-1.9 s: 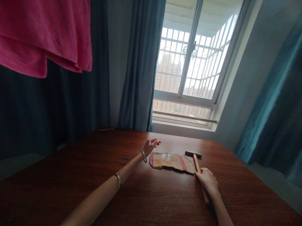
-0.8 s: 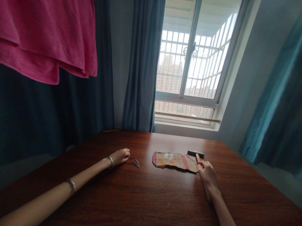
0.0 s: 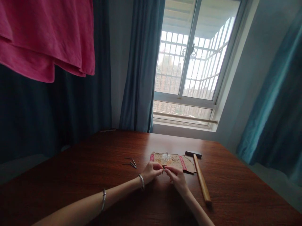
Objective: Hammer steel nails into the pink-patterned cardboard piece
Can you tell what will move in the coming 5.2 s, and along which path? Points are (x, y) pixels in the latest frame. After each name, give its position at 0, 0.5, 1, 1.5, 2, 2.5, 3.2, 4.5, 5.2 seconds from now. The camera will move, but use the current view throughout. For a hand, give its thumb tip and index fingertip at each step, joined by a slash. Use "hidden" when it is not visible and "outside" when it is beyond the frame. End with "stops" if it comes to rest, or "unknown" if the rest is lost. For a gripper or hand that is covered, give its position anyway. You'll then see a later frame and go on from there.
wooden-handled hammer: (199, 171) (199, 171) (199, 171) (199, 171) (199, 171) (199, 171) (198, 172) (187, 159) (185, 160)
steel nail: (164, 167) (171, 157) (169, 155) stops
left hand: (163, 170)/(163, 172) (162, 166)/(162, 168) (161, 164)/(160, 166) (164, 156)/(162, 152) (170, 155)/(169, 152) (170, 154)/(169, 154) stops
right hand: (167, 170)/(164, 168) (172, 155)/(170, 156) (171, 153)/(169, 152) (170, 156)/(168, 156) (170, 156)/(168, 157) (170, 156)/(168, 157) (191, 160)/(192, 157) (186, 157)/(182, 159) (184, 158)/(180, 160)

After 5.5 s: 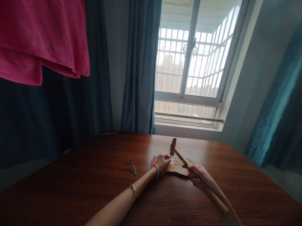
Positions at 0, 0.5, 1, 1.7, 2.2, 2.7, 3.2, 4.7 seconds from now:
wooden-handled hammer: (189, 167) (188, 167) (189, 166) (188, 168) (188, 167) (187, 167) (187, 168) (199, 167)
right hand: (188, 166)/(184, 167) (188, 166)/(184, 167) (188, 165)/(184, 166) (187, 167)/(184, 167) (187, 166)/(182, 166) (187, 166)/(183, 167) (187, 167)/(182, 167) (197, 168)/(197, 170)

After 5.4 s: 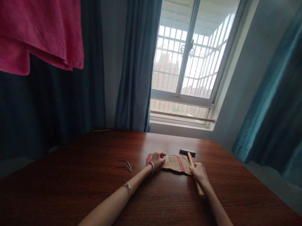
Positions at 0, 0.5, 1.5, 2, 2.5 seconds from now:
steel nail: (122, 160) (122, 160) (123, 161) (124, 158) (159, 171)
left hand: (165, 157)/(166, 157) (167, 159)/(167, 150) (120, 161)/(121, 161) (124, 158)/(123, 161) (157, 174)/(156, 176)
right hand: (191, 167)/(191, 169) (192, 168)/(193, 169) (190, 163)/(189, 160) (187, 162)/(185, 159) (164, 175)/(161, 172)

